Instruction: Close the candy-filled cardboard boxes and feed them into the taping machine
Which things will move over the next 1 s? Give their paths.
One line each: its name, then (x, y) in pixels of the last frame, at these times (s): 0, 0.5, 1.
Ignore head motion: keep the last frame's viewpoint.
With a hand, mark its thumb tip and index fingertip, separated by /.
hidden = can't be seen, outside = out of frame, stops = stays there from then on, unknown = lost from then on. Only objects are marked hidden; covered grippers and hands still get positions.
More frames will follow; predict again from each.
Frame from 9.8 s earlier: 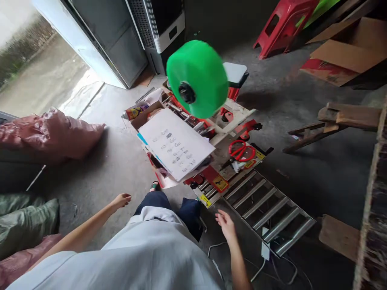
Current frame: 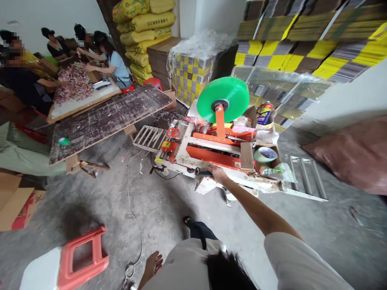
right hand: (207, 177)/(206, 171) (200, 174)/(200, 169) (200, 172)/(199, 169)

